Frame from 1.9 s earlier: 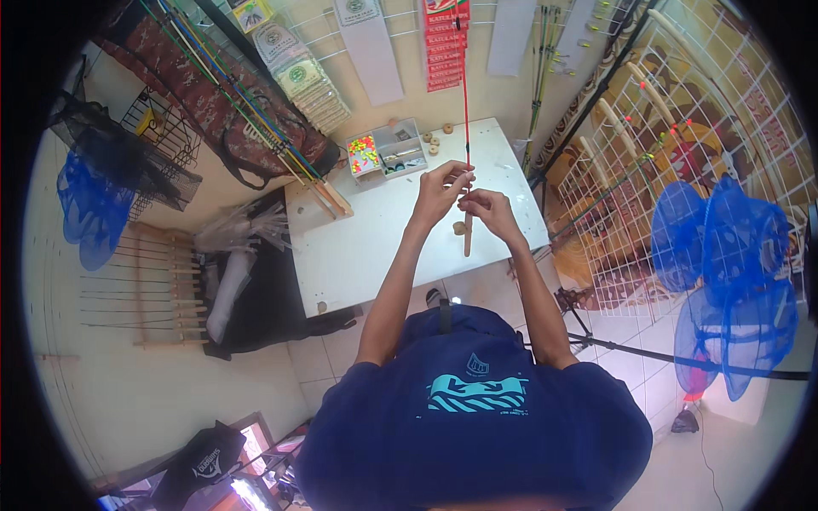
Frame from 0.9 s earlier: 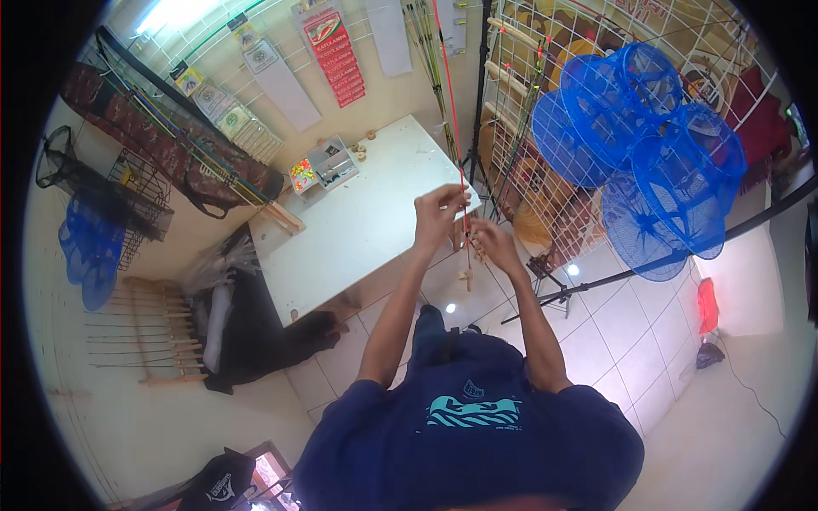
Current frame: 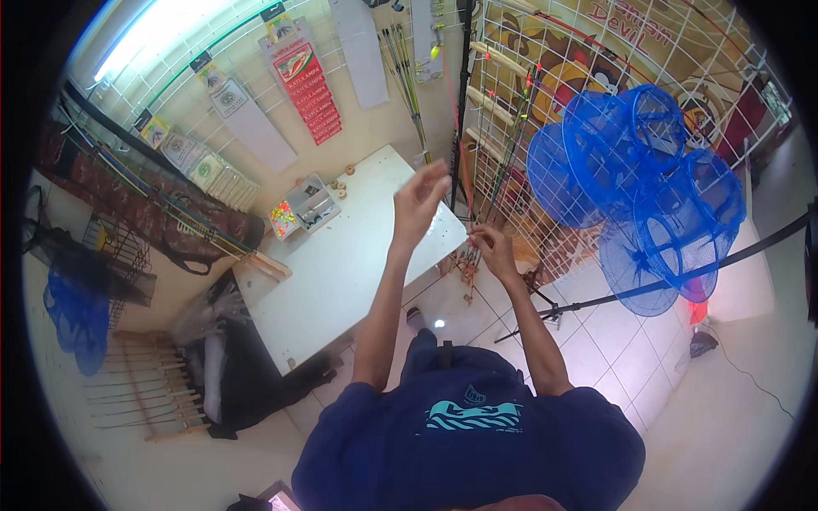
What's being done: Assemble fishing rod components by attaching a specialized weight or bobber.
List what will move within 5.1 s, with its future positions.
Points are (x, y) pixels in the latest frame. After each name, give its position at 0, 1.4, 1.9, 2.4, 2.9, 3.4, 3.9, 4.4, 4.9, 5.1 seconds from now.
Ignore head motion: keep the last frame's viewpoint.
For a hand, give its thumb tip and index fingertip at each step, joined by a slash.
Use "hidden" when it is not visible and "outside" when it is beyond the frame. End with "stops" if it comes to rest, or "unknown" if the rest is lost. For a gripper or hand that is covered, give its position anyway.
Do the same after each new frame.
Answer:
red fishing rod with wooden handle: (469, 204) (489, 146) (494, 153) (502, 173) (508, 163) (506, 154) (506, 154) hidden hidden hidden
left hand: (452, 186)/(446, 167) (511, 176)/(515, 170) (489, 185)/(491, 175) (457, 213)/(458, 203) (449, 228)/(448, 220) (432, 240)/(430, 234) (381, 241)/(383, 244) (312, 253)/(317, 251) (231, 255)/(228, 256) (232, 248)/(227, 249)
right hand: (475, 237)/(472, 232) (494, 217)/(494, 211) (498, 208)/(497, 204) (512, 190)/(509, 188) (521, 176)/(520, 174) (515, 199)/(517, 193) (454, 238)/(448, 237) (431, 238)/(426, 235) (367, 252)/(363, 248) (352, 258)/(349, 255)

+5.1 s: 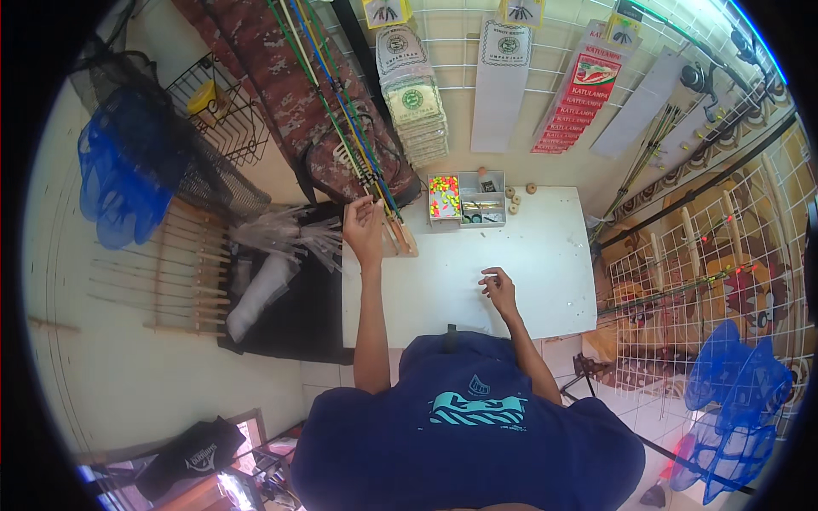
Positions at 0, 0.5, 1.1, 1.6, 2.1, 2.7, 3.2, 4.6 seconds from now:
green fishing rod with wooden handle: (350, 125) (361, 127) (389, 127) (456, 143) (515, 147) (496, 136) (489, 133) (505, 166)
left hand: (382, 202)/(372, 197) (399, 200)/(392, 198) (423, 224)/(417, 215) (460, 251)/(457, 243) (488, 234)/(486, 222) (494, 216)/(488, 209) (492, 210)/(487, 202) (439, 257)/(436, 247)
right hand: (488, 279)/(485, 273) (495, 294)/(491, 290) (471, 274)/(471, 263) (456, 278)/(457, 272) (471, 275)/(470, 269) (476, 256)/(474, 249) (473, 259)/(477, 243) (518, 201)/(518, 193)

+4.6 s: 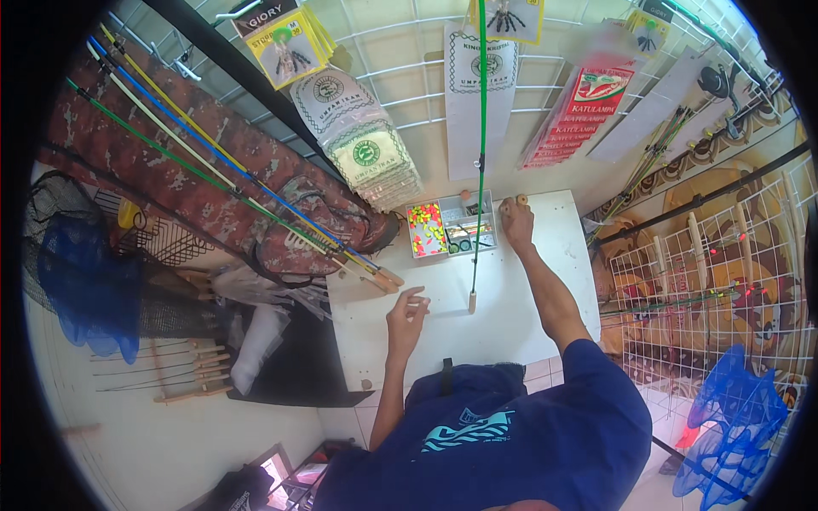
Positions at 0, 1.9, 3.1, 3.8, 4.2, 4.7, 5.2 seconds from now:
small wooden spool of fishing line: (507, 203) (457, 355) (446, 355) (450, 361) (452, 368) stops
left hand: (428, 302)/(424, 290) (474, 350)/(463, 328) (461, 350)/(452, 333) (465, 356)/(457, 335) (466, 363)/(468, 336) (465, 365)/(461, 339) (460, 366)/(463, 345)
right hand: (506, 212)/(506, 204) (481, 346)/(483, 335) (511, 337)/(513, 327) (487, 352)/(487, 345) (482, 356)/(482, 348) (481, 358)/(479, 350) (480, 358)/(477, 354)

